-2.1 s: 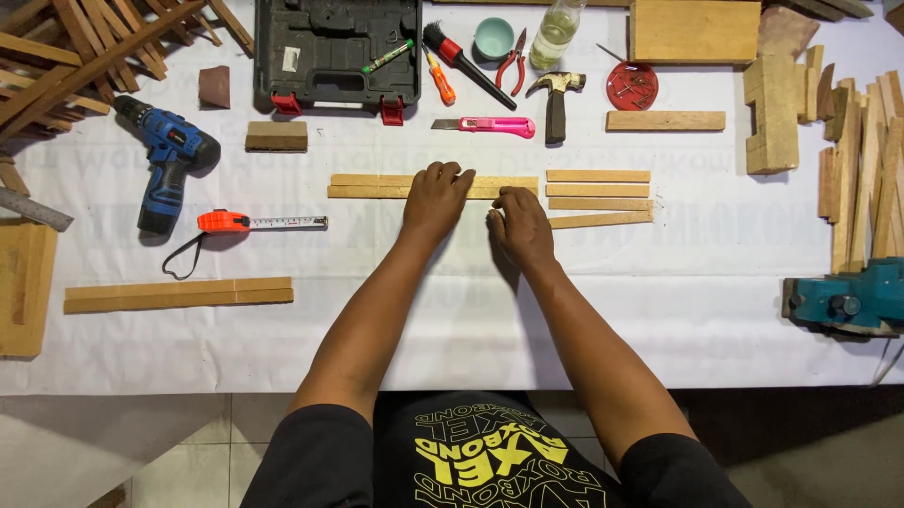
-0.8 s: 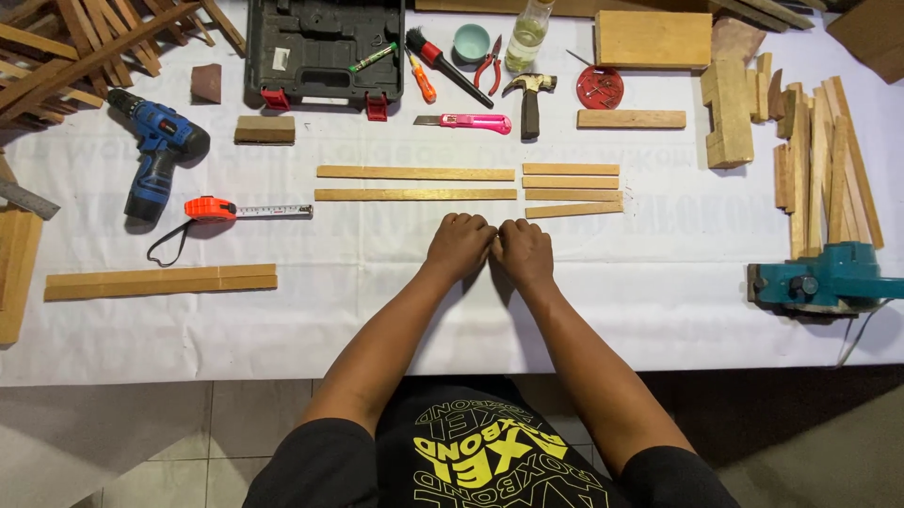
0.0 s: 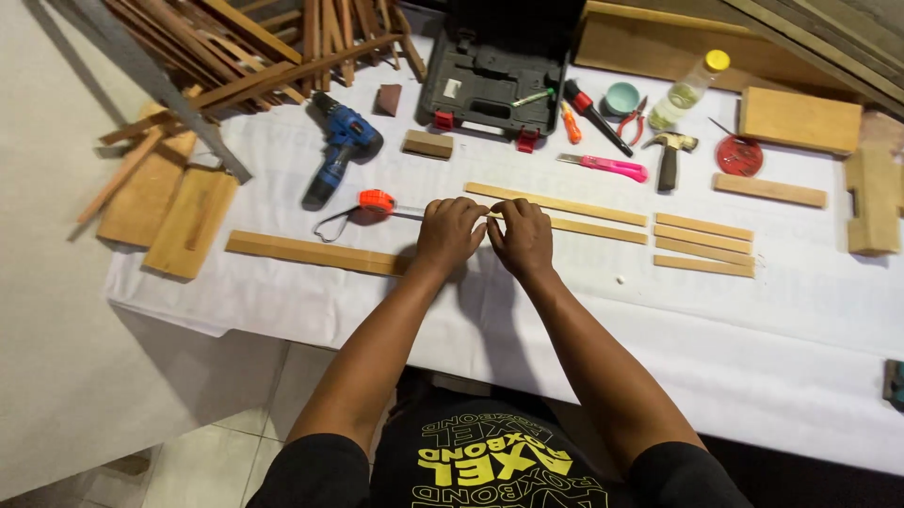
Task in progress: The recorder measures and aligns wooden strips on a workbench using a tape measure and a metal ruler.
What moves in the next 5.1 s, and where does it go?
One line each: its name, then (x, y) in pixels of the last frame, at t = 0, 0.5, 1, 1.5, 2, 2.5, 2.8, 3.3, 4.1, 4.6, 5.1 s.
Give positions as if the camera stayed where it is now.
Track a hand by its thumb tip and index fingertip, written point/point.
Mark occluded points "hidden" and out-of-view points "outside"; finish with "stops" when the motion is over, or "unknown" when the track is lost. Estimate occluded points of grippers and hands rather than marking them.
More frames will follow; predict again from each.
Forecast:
long metal ruler: (158, 85) (158, 85) (158, 85) (158, 85) (105, 17) (104, 35) (168, 55) (357, 111) (521, 215) (573, 243) (566, 246)
left hand: (484, 227)/(485, 209) (328, 214)/(321, 196) (234, 197)/(221, 182) (144, 109)/(110, 77) (154, 90)/(143, 79) (142, 87)/(126, 69) (189, 100)/(177, 81) (370, 150)/(351, 131) (531, 214)/(527, 206) (573, 227)/(569, 223) (565, 241)/(562, 236)
right hand: (490, 221)/(496, 210) (332, 206)/(333, 193) (229, 188)/(227, 176) (150, 121)/(146, 87) (165, 123)/(162, 79) (163, 119)/(147, 74) (214, 140)/(206, 84) (399, 167)/(390, 141) (556, 227)/(566, 203) (594, 227)/(602, 200) (572, 248)/(570, 231)

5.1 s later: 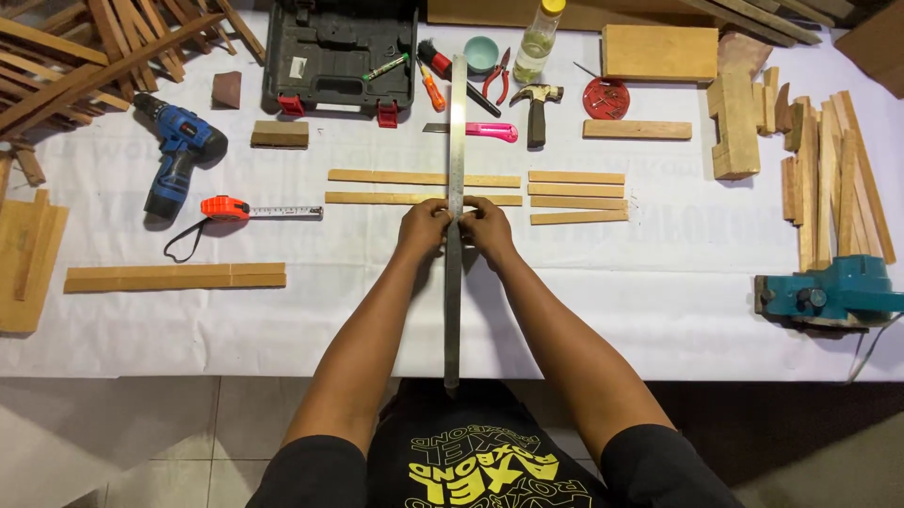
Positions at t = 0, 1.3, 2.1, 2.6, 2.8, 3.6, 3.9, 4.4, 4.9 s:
long metal ruler: (455, 219) (466, 248) stops
left hand: (452, 214)/(451, 209) (462, 241)/(450, 234) (461, 218)/(466, 186) stops
right hand: (462, 219)/(459, 201) (469, 233)/(478, 212) (490, 209)/(489, 192) (489, 209)/(491, 197) (488, 203)/(488, 184) (485, 202)/(489, 175) (485, 205)/(488, 177) (480, 201)/(477, 180) (478, 203)/(473, 182)

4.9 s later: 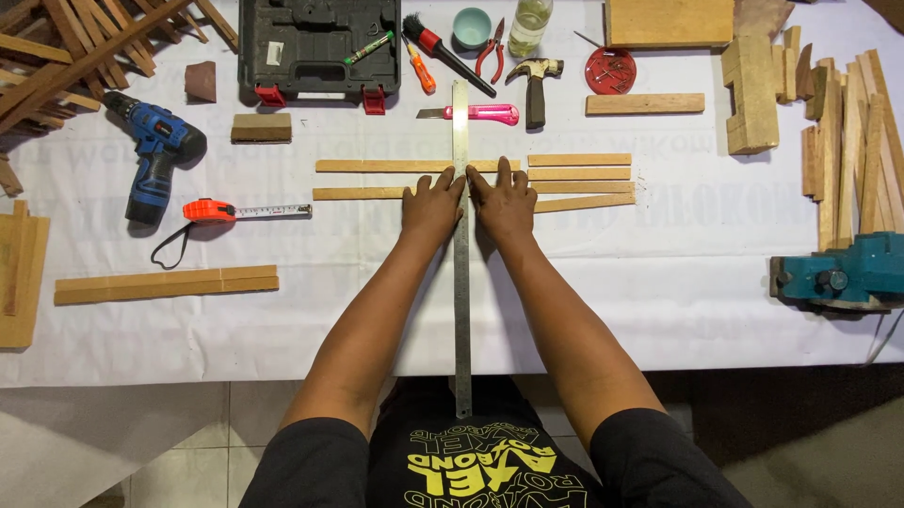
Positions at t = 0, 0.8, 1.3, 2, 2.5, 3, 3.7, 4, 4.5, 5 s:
long metal ruler: (462, 246) (464, 245) (467, 243) (468, 241) (466, 236) (467, 227) stops
small white chalk piece: hidden hidden (504, 215) (497, 209) (476, 154) hidden hidden hidden hidden hidden
left hand: (460, 215)/(461, 177) (459, 190)/(463, 173) (492, 225)/(491, 210) (487, 212)/(487, 204) (463, 186)/(464, 150) (461, 177)/(465, 145) (463, 179)/(465, 145) stops
right hand: (473, 192)/(468, 169) (482, 194)/(481, 175) (507, 219)/(506, 209) (499, 209)/(504, 203) (481, 158)/(485, 149) (477, 149)/(480, 144) (478, 167)/(476, 163) (480, 159)/(483, 153) (479, 147)/(480, 140) (480, 161)/(476, 153)

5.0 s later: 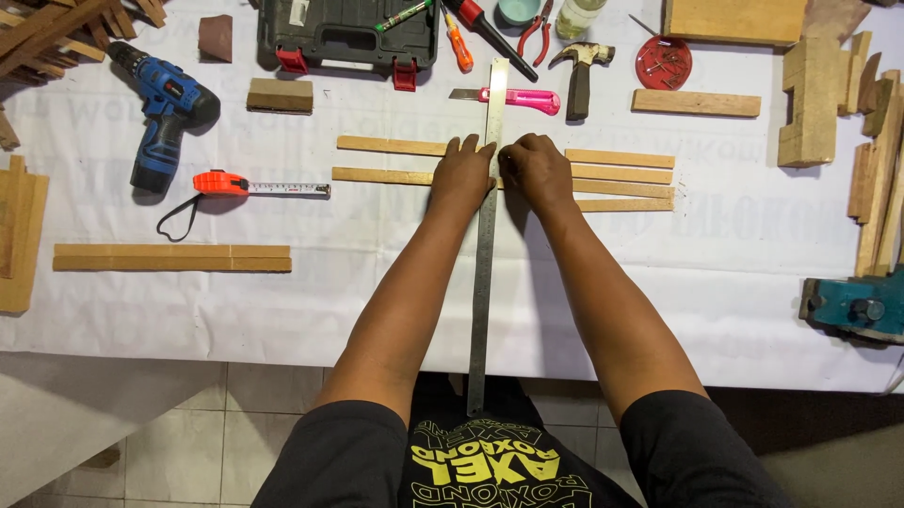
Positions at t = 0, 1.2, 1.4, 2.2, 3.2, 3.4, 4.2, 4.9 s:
long metal ruler: (486, 233) (491, 239) (470, 235) (429, 248) (432, 252) (432, 248) (433, 243) (432, 256)
small white chalk piece: hidden (507, 199) (484, 213) (434, 215) (449, 163) (445, 142) (445, 166) (446, 186)
left hand: (489, 185)/(493, 144) (498, 195)/(488, 168) (476, 199)/(464, 174) (428, 212)/(426, 186) (433, 162)/(434, 133) (434, 161)/(438, 135) (434, 159)/(439, 132) (435, 158)/(435, 128)
right hand: (509, 165)/(505, 156) (513, 202)/(509, 196) (493, 205)/(493, 201) (439, 214)/(444, 210) (453, 161)/(459, 157) (451, 143)/(456, 136) (449, 135)/(450, 134) (447, 191)/(453, 184)

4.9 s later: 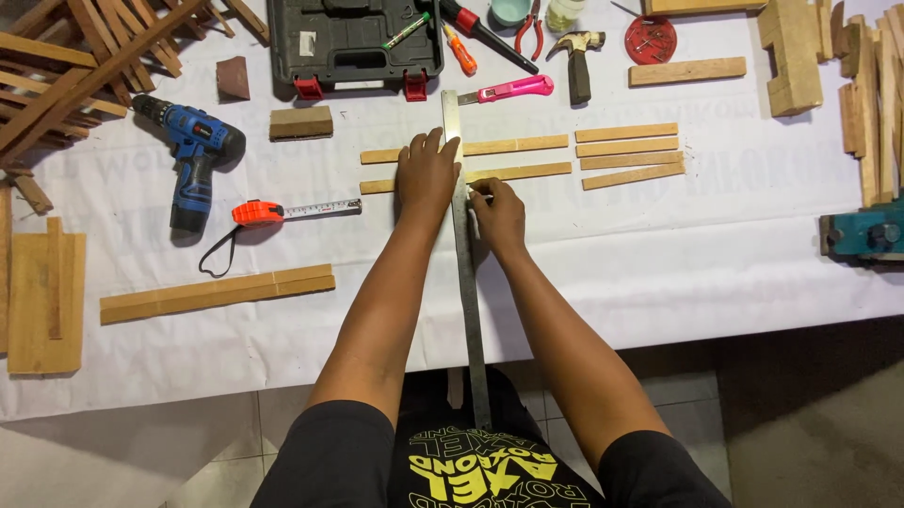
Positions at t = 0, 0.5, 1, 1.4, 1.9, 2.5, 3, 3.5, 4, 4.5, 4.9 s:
long metal ruler: (465, 257) (464, 263) (423, 264) (405, 263) (405, 266) (407, 270) (406, 269) (405, 268) (405, 269) (405, 268) (411, 262)
small white chalk piece: (470, 189) (468, 213) (419, 218) (402, 214) (404, 221) (407, 223) (404, 222) (405, 220) (407, 222) (416, 199) hidden
left hand: (456, 166)/(454, 138) (460, 220)/(450, 201) (412, 227)/(402, 205) (396, 223)/(391, 202) (399, 229)/(391, 205) (397, 230)/(391, 208) (393, 231)/(389, 208) (395, 231)/(389, 208) (395, 232)/(389, 210) (391, 191)/(381, 159) (398, 170)/(394, 135)
right hand: (473, 193)/(476, 186) (471, 213)/(471, 209) (421, 220)/(422, 215) (403, 219)/(405, 216) (404, 221)/(405, 217) (405, 221)/(407, 216) (404, 222)/(405, 218) (405, 222)/(406, 218) (406, 221)/(406, 216) (417, 199)/(420, 197) (401, 139)/(407, 132)

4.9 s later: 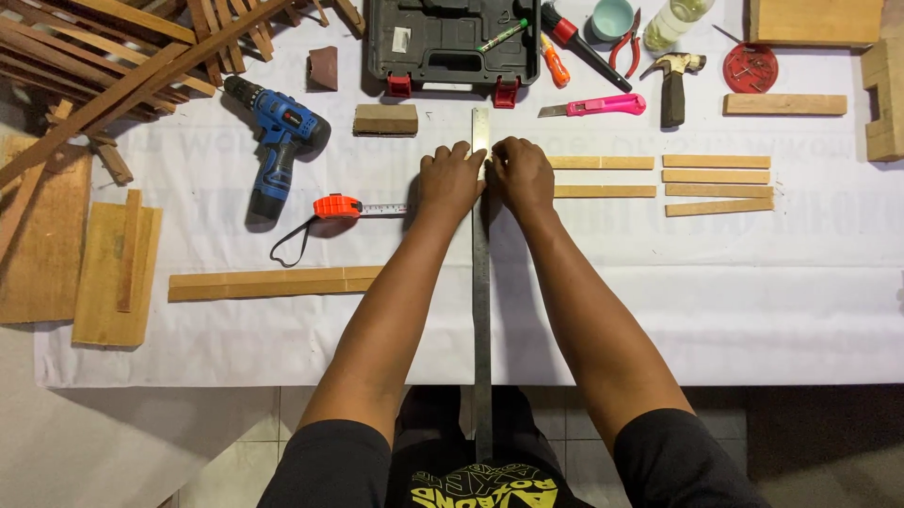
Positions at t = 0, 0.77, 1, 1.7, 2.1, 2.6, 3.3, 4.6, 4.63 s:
long metal ruler: (482, 281) (479, 276) (478, 276) (480, 274) (475, 283) (534, 293) (578, 305) stops
small white chalk piece: hidden hidden hidden (492, 222) (486, 223) (559, 247) (592, 252) stops
left hand: (481, 187)/(482, 151) (476, 182)/(476, 157) (476, 183)/(475, 159) (476, 192)/(468, 165) (477, 229)/(465, 199) (545, 246)/(538, 212) (581, 250)/(573, 225) stops
right hand: (493, 157)/(500, 152) (491, 154)/(492, 152) (490, 158)/(490, 155) (497, 224)/(496, 220) (489, 226)/(487, 221) (562, 248)/(558, 242) (595, 254)/(588, 249) stops

